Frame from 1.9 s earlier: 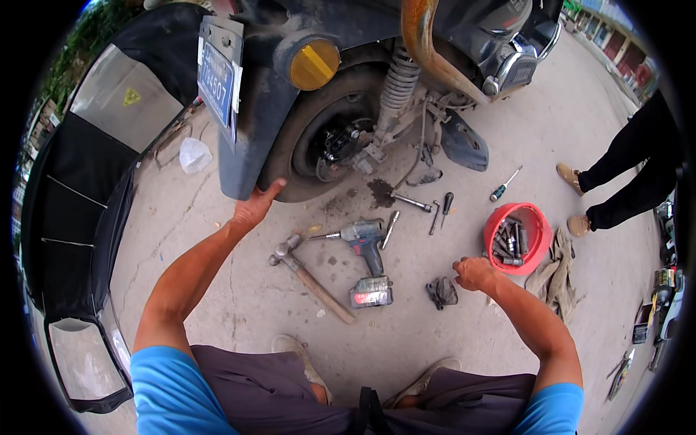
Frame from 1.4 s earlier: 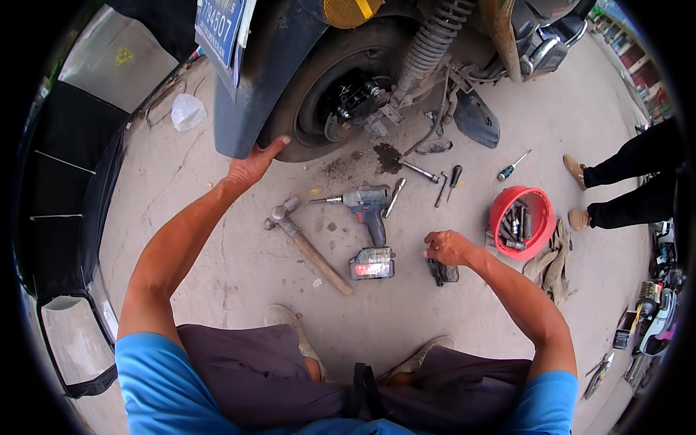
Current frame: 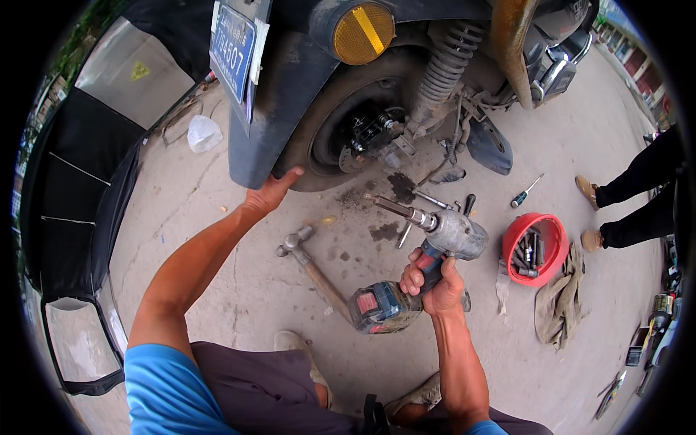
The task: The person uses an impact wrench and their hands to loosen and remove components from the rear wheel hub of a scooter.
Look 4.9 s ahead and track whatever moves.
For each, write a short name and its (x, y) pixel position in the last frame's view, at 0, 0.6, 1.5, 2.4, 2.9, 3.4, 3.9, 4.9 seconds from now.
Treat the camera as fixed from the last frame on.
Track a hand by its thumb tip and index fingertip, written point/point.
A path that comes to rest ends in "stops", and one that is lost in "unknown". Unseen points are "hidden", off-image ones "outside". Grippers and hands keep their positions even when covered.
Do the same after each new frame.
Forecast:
cordless impact wrench: (431, 261) (485, 247) (439, 253) (411, 259) (403, 265) stops
right hand: (459, 260)/(412, 255) (521, 247)/(475, 236) (439, 246)/(430, 232) (409, 247)/(397, 242) (414, 243)/(393, 245) (413, 241)/(389, 248) (395, 249)/(381, 249) (388, 248)/(382, 245)

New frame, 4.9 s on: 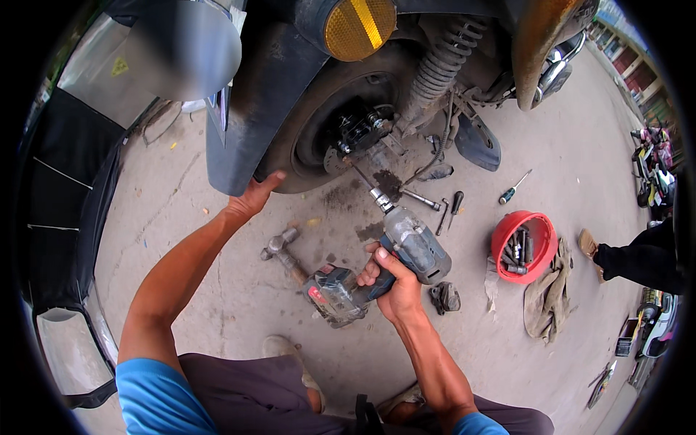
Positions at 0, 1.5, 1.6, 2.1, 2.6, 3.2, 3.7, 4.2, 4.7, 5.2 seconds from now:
right hand: (378, 252)/(371, 249) (400, 242)/(379, 251) (400, 241)/(381, 252) (397, 243)/(381, 253) stops

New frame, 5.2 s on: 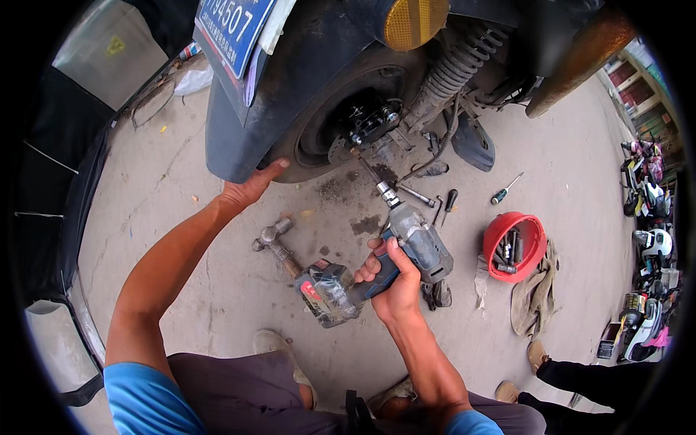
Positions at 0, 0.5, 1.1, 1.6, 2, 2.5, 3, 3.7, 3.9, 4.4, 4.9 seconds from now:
cordless impact wrench: (389, 263) (391, 262) (404, 247) (411, 269) (387, 258) (367, 263) stops
left hand: (288, 168)/(270, 138) (284, 163)/(269, 135) (296, 176)/(286, 146) (296, 173)/(287, 142) (293, 168)/(283, 142) (274, 166)/(253, 132) (237, 163)/(215, 138) (206, 175)/(190, 154) (207, 176)/(192, 157) (226, 167)/(218, 161) (229, 173)/(219, 165)
right hand: (394, 240)/(376, 248) (391, 240)/(375, 248) (409, 248)/(401, 235) (411, 259)/(411, 252) (387, 275)/(403, 248) (376, 228)/(381, 223) (396, 132)/(385, 120) (382, 128)/(381, 119) (382, 127)/(384, 117) (380, 127)/(381, 121) (376, 129)/(381, 114)

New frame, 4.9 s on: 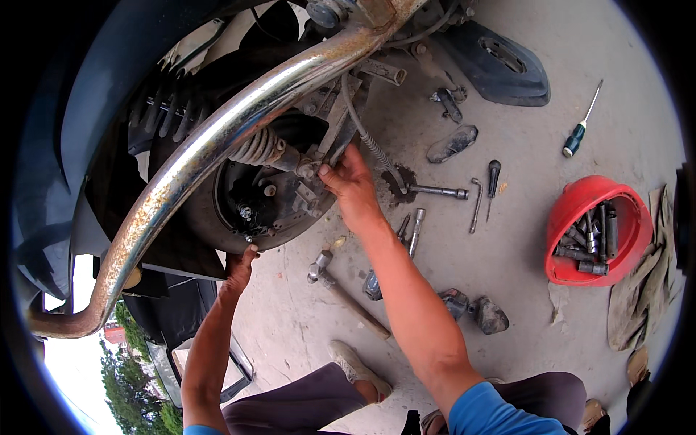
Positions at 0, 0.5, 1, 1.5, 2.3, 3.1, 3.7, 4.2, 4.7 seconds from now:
left hand: (254, 245)/(251, 237) (262, 239)/(254, 223) (276, 231)/(260, 209) (289, 229)/(277, 211) (269, 233)/(260, 206) (279, 247)/(250, 217) (270, 243)/(246, 219) (264, 231)/(245, 218) (268, 233)/(249, 214)
right hand: (318, 167)/(326, 138) (332, 156)/(332, 146) (374, 163)/(374, 155) (293, 124)/(333, 99) (258, 53)/outside (273, 69)/outside (292, 82)/outside (312, 91)/outside (305, 85)/outside

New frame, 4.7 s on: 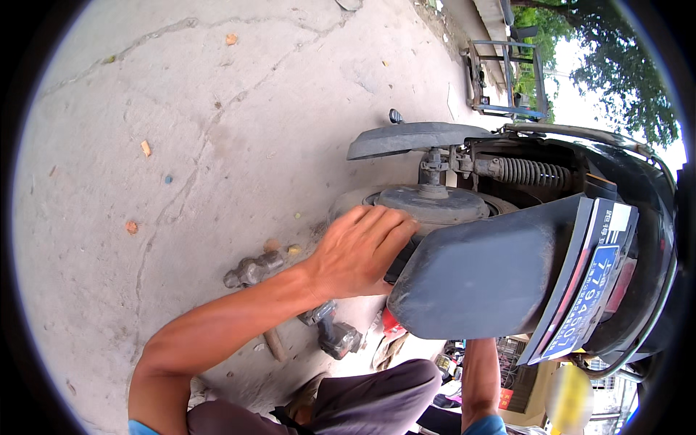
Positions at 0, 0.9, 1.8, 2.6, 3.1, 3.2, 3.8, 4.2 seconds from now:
left hand: (393, 259)/(408, 225) (390, 267)/(409, 230) (380, 251)/(387, 224) (371, 241)/(365, 205) (377, 246)/(374, 201) (371, 243)/(365, 196) (370, 252)/(376, 209) (356, 243)/(360, 183)
right hand: (498, 290)/(503, 284) (495, 294)/(499, 290) (506, 244)/(508, 239) (506, 242)/(500, 244) (494, 233)/(489, 236) (498, 237)/(492, 238) (497, 242)/(494, 240) (498, 243)/(494, 239)

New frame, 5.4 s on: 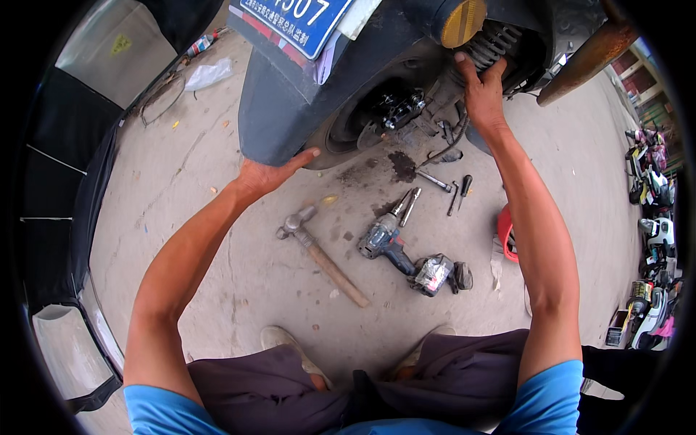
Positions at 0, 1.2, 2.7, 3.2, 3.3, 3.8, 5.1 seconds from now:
left hand: (315, 154)/(299, 126) (320, 155)/(302, 116) (333, 151)/(324, 122) (332, 145)/(306, 109) (335, 151)/(308, 114) (333, 175)/(304, 149) (410, 180)/(409, 152)
right hand: (458, 53)/(484, 56) (462, 52)/(487, 52) (501, 56)/(510, 43) (484, 36)/(498, 15) (477, 36)/(490, 14) (486, 44)/(494, 17) (490, 42)/(487, 9)

